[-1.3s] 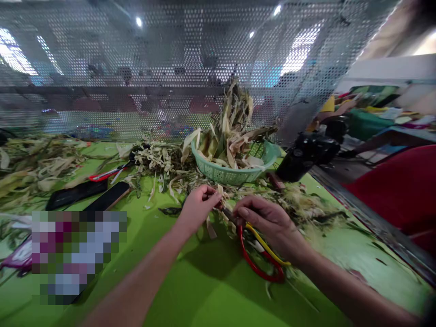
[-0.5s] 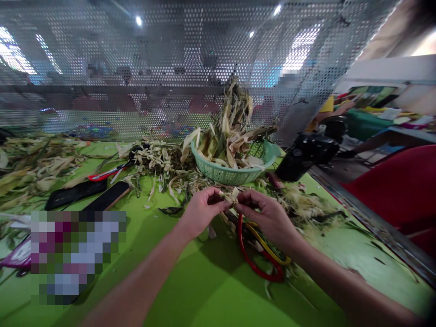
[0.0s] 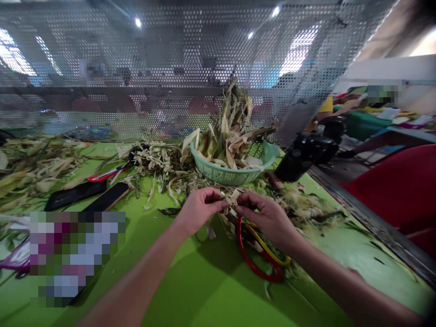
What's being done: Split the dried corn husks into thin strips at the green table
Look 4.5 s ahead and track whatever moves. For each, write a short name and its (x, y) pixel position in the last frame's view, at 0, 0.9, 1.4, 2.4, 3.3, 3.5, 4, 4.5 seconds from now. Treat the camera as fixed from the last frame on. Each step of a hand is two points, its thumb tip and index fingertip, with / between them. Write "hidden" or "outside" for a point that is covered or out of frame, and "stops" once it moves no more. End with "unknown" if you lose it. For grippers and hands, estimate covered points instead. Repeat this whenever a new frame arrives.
small shredded corn husk piece: (230, 198) (230, 198) (227, 197) (218, 194) (227, 208) stops
left hand: (233, 203)/(226, 204) (230, 201)/(224, 200) (229, 197)/(228, 202) (214, 184)/(214, 189) (223, 209)/(227, 207) (221, 206)/(226, 207) (216, 206)/(219, 208) (220, 207)/(224, 207)
right hand: (237, 206)/(238, 208) (236, 205)/(239, 208) (232, 208)/(234, 209) (233, 209)/(242, 221) (236, 211)/(247, 223) (236, 209)/(241, 220) stops

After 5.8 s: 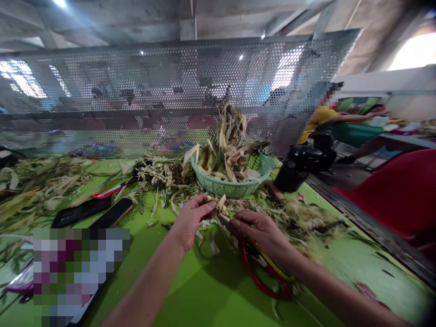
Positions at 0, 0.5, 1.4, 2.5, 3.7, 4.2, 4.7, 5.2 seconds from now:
small shredded corn husk piece: (222, 209) (216, 203) (213, 205) (217, 208) (216, 210) (215, 209) (218, 209) (211, 203)
right hand: (233, 220)/(238, 233) (234, 219)/(235, 228) (237, 221)/(237, 218) (238, 218)/(239, 212) (236, 226)/(233, 227) (232, 226)/(235, 229) (232, 225)/(237, 230) (243, 212)/(247, 216)

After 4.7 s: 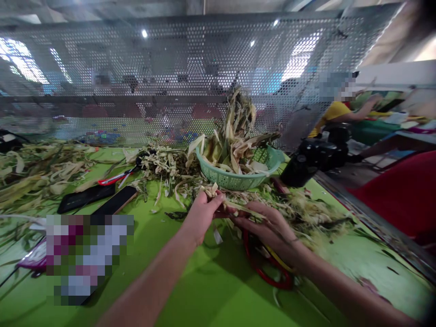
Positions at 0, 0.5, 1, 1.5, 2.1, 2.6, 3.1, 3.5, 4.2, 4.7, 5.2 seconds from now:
small shredded corn husk piece: (223, 200) (217, 193) (224, 199) (233, 201) (227, 206) (156, 131) hidden hidden hidden hidden hidden
pale corn husk bunch: hidden hidden hidden hidden hidden hidden (212, 148) (219, 143) (217, 145) (223, 138) (232, 153)
left hand: (226, 194)/(222, 196) (224, 194)/(220, 195) (235, 200)/(224, 192) (236, 199)/(230, 191) (220, 188)/(220, 197) (139, 127)/(143, 130) (162, 137)/(151, 126) (225, 157)/(221, 154) (215, 134)/(213, 129) (217, 120)/(215, 110) (227, 155)/(223, 147)
right hand: (238, 217)/(242, 221) (250, 204)/(254, 208) (252, 212)/(240, 210) (247, 221)/(244, 234) (242, 223)/(240, 234) (244, 227)/(244, 239) (243, 230)/(246, 241) (241, 240)/(236, 247) (232, 247)/(234, 250) (245, 222)/(235, 217) (243, 169)/(236, 166)

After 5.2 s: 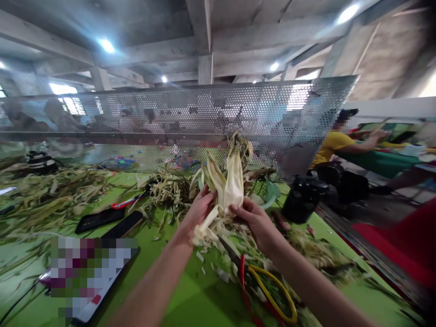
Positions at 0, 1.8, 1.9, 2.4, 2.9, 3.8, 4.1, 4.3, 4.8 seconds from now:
pale corn husk bunch: (223, 189) (201, 199) (199, 198) (196, 201) (203, 202) (208, 205) (206, 205) stops
left hand: (219, 191)/(218, 182) (209, 213)/(213, 213) (209, 212)/(211, 211) (198, 204)/(204, 207) unknown
right hand: (232, 205)/(228, 200) (216, 224)/(216, 223) (215, 225)/(215, 227) (211, 228)/(214, 237) (213, 229)/(214, 227) (219, 216)/(224, 221) (219, 215)/(224, 222) (227, 207)/(228, 213) (233, 204)/(229, 213)

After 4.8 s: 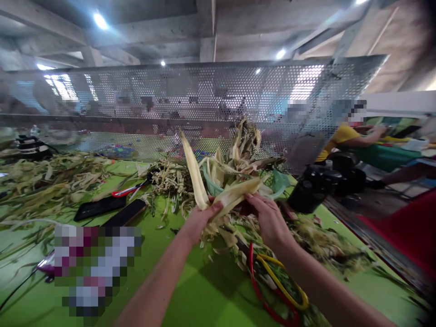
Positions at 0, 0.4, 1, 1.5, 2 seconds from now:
pale corn husk bunch: (215, 196) (213, 187) (217, 197) (217, 199) (213, 197)
left hand: (221, 203)/(218, 199) (221, 204)/(227, 206) (215, 203)/(225, 207) (214, 199)/(229, 206) (211, 196)/(223, 201)
right hand: (246, 193)/(241, 202) (229, 207)/(226, 200) (236, 201)/(235, 197) (232, 210)/(231, 196) (233, 209)/(233, 200)

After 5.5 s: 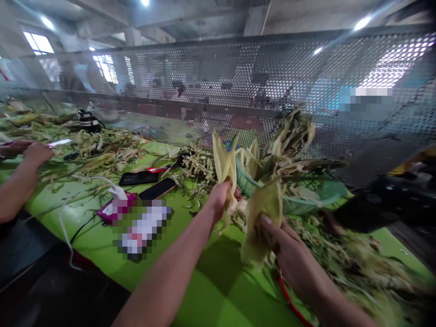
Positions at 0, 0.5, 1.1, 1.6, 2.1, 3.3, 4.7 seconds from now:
pale corn husk bunch: (225, 167) (240, 166) (230, 178) (208, 167) (253, 175) (286, 163) (253, 182)
broad yellowish husk leaf: (262, 221) (277, 268) stops
long pointed husk leaf: hidden hidden (303, 180) (202, 243) (235, 246) stops
left hand: (230, 176)/(235, 187) (244, 183)/(246, 184) (240, 180)/(243, 188) (211, 165)/(217, 176) unknown
right hand: (263, 218)/(252, 211) (254, 195)/(255, 186) (265, 184)/(263, 191) (221, 234)/(228, 246) (250, 188)/(248, 183) (275, 184)/(270, 194) (263, 186)/(262, 183)

